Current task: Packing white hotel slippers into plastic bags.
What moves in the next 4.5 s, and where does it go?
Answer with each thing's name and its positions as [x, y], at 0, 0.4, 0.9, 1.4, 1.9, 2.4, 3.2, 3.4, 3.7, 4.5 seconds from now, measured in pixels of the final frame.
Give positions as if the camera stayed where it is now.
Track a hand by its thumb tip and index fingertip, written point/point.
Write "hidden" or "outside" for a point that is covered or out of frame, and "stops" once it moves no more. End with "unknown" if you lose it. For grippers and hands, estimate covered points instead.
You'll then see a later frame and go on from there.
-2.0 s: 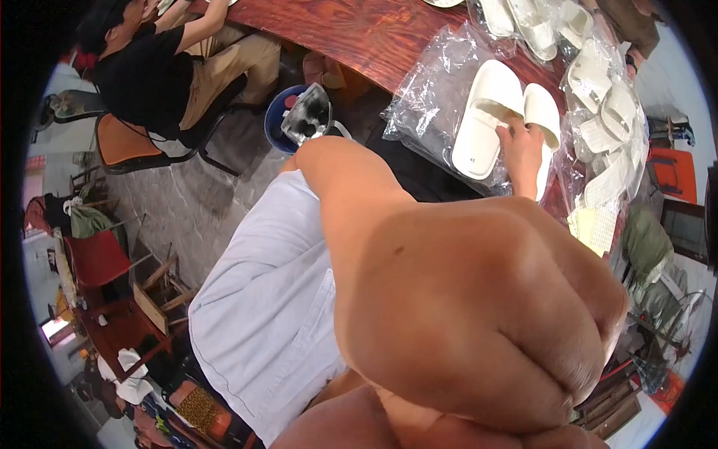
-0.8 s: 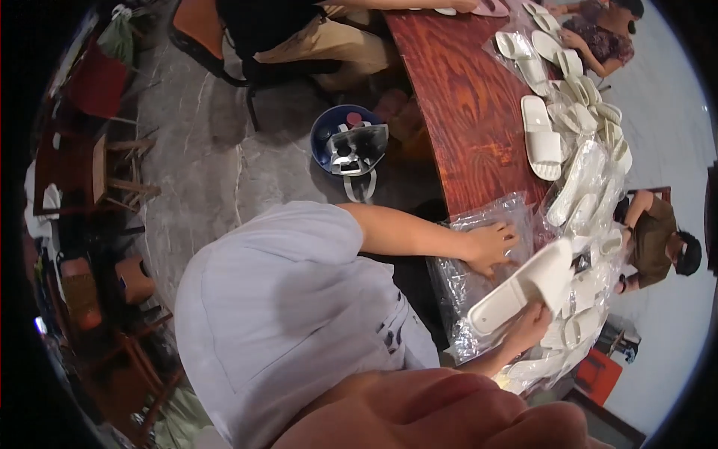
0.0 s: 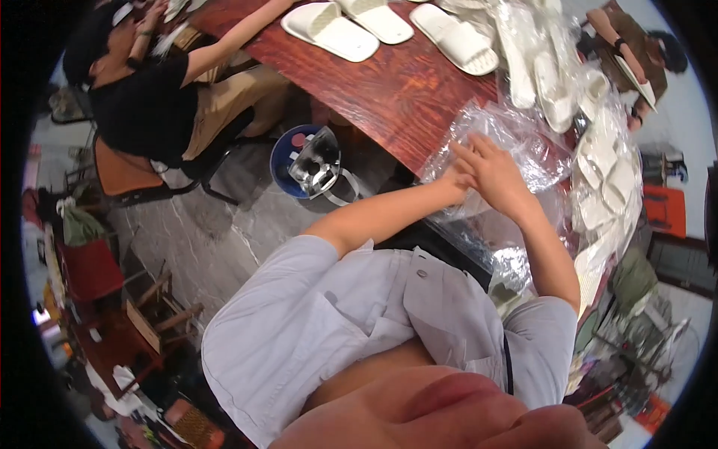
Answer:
pair of white slippers: [606, 168] [606, 168] [606, 168] [606, 168] [606, 168] [606, 168] [606, 168] [606, 168] [606, 169] [505, 205]
clear plastic bag: [507, 152] [499, 183] [492, 192] hidden hidden hidden [487, 190] [487, 190] [487, 190] hidden
clear plastic bag: [606, 168] [606, 168] [606, 168] [606, 168] [606, 168] [606, 168] [606, 168] [606, 168] [611, 168] [508, 209]
left hand: [473, 165]/[466, 148] [486, 191]/[502, 163] [503, 221]/[521, 205] [522, 258]/[540, 220] [513, 232]/[525, 215] [516, 233]/[533, 215] [511, 237]/[528, 229] [507, 237]/[525, 228] [507, 237]/[524, 226] [519, 267]/[534, 255]
right hand: [462, 176]/[453, 142] [501, 241]/[520, 213] [493, 247]/[515, 228] [519, 300]/[522, 274] [478, 297]/[459, 277] [456, 286]/[423, 270] [581, 130]/[587, 100] [590, 158]/[603, 138] [603, 143]/[616, 136] [527, 167]/[523, 162]

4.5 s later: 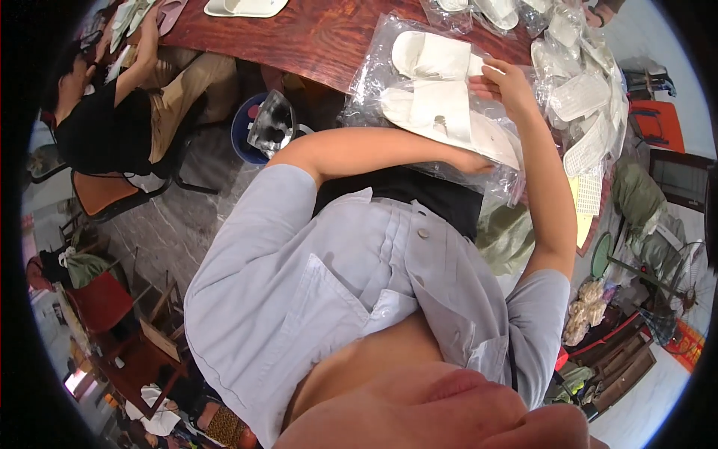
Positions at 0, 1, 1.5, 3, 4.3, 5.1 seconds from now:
pair of white slippers: [449, 95] [453, 103] [442, 97] [527, 149] [505, 134] [488, 121]
clear plastic bag: [454, 99] [466, 107] [459, 106] [445, 110] [423, 103] [425, 127]
left hand: [501, 179]/[516, 166] [388, 69]/[386, 46] [381, 69]/[387, 50] [453, 112]/[458, 79] [450, 114]/[451, 79] [438, 105]/[441, 74]
right hand: [482, 69]/[480, 68] [524, 128]/[514, 117] [455, 126]/[447, 114] [544, 163]/[541, 145] [518, 129]/[515, 128] [491, 125]/[491, 113]

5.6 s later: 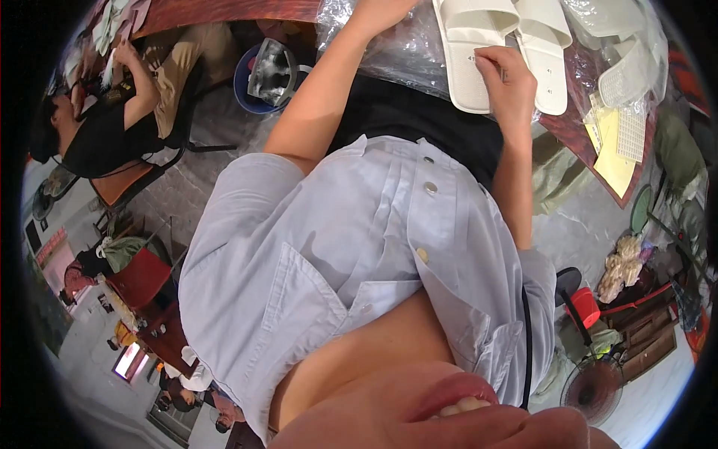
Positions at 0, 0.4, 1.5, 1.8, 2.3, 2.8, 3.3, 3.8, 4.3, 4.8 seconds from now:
pair of white slippers: [503, 45] [506, 43] [507, 48] [506, 50] [501, 48] [499, 28] [523, 19] outside outside outside
clear plastic bag: [393, 39] [393, 39] [393, 39] [393, 39] [393, 39] [393, 39] [393, 39] [393, 39] [393, 39] [445, 12]
left hand: outside [486, 9]/outside [490, 19]/outside [489, 18]/outside [489, 20]/outside outside outside [503, 44]/[507, 8] [502, 38]/[501, 6] [485, 40]/[495, 15]
right hand: [485, 61]/[485, 53] [468, 59]/[473, 56] [473, 81]/[478, 72] [470, 77]/[477, 66] [508, 63]/[510, 54] [501, 48]/[504, 27] [549, 34]/[547, 26] outside outside [511, 48]/[524, 31]

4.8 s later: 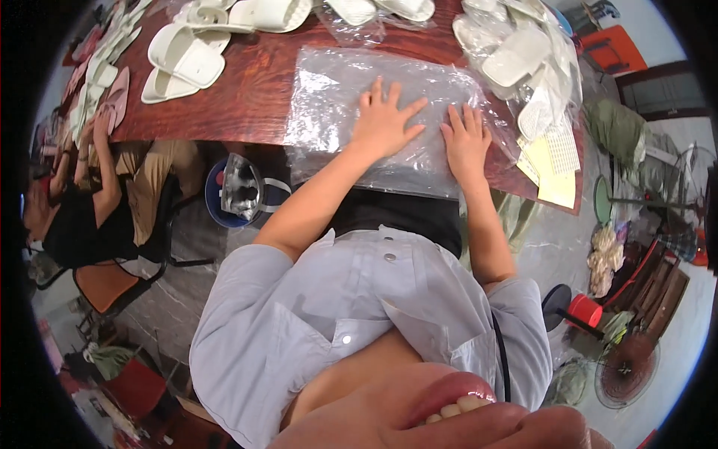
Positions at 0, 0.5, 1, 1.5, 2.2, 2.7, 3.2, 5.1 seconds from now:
pair of white slippers: [527, 73] [527, 73] [527, 73] [559, 78] [408, 91] [394, 108] [395, 110] [381, 113]
clear plastic bag: [527, 73] [527, 73] [527, 73] [569, 81] [412, 98] [402, 111] [403, 117] [405, 120]
left hand: [422, 129]/[426, 102] [423, 148]/[436, 125] [437, 160]/[453, 137] [446, 170]/[456, 137] [451, 175]/[449, 141] [465, 211]/[494, 200] [347, 91]/[336, 87] [333, 94]/[330, 95]
right hand: [444, 128]/[452, 107] [444, 128]/[451, 109] [515, 91]/[510, 68] [601, 84]/[606, 74] [479, 94]/[474, 86] [471, 102]/[461, 99] [465, 117]/[466, 83] [494, 114]/[496, 106]

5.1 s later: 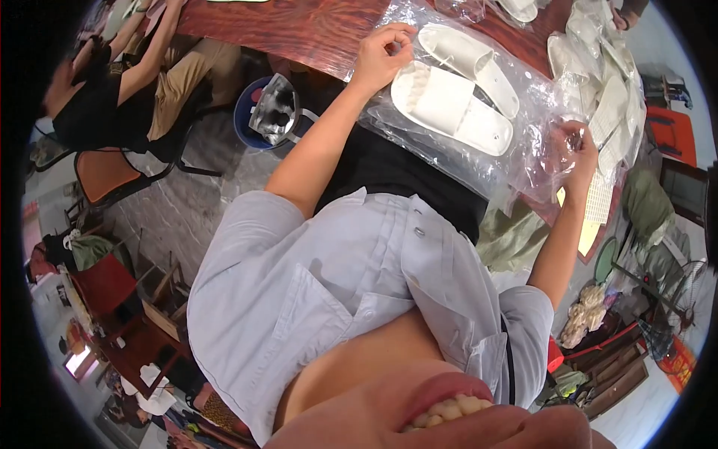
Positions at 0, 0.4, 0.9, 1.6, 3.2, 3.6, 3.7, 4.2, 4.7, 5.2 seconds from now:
pair of white slippers: [458, 90] [458, 90] [448, 82] [499, 113] [345, 180] [506, 75] [508, 83] [502, 95] [513, 92] [516, 82]
clear plastic bag: [477, 103] [472, 89] [468, 92] [458, 93] [485, 95] [462, 102] stops
left hand: [412, 49]/[409, 48] [414, 43]/[414, 47] [409, 47]/[408, 50] [379, 32]/[374, 30] [482, 100]/[493, 75] [465, 82]/[474, 62] [464, 85]/[470, 65] [452, 59]/[452, 40] [449, 74]/[458, 50] [473, 88]/[487, 71]
right hand: [557, 136]/[561, 130] [521, 115]/[511, 94] [460, 85]/[455, 68] [502, 115]/[494, 101] [394, 143]/[392, 126] [500, 71]/[506, 75] [501, 75]/[510, 77] [507, 88]/[503, 75] [524, 125]/[525, 118] [513, 127]/[516, 127]

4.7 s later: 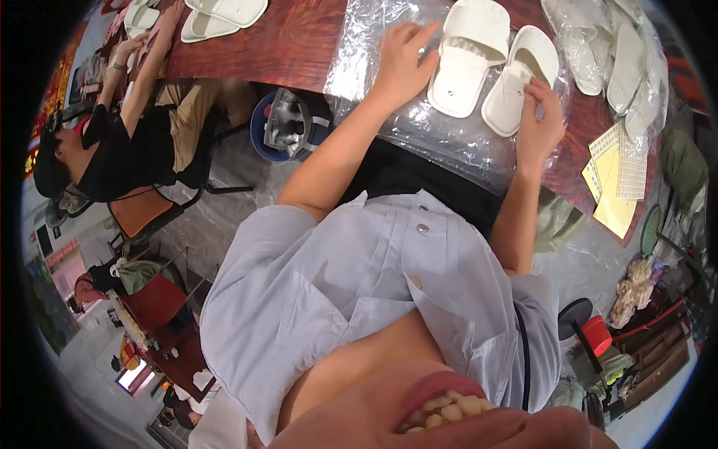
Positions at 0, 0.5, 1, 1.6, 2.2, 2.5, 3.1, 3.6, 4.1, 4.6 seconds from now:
pair of white slippers: [491, 65] [481, 52] hidden hidden [253, 306] [535, 264] hidden hidden hidden hidden
left hand: [436, 57]/[439, 28] [456, 68]/[466, 46] unknown
right hand: [532, 96]/[531, 88] [521, 100]/[525, 99] [523, 85]/[527, 86] [512, 57]/[516, 58] [518, 88]/[524, 88] [516, 91]/[523, 92] [517, 91]/[523, 93] [518, 93]/[525, 97] [509, 104]/[519, 103] [510, 105]/[520, 102]

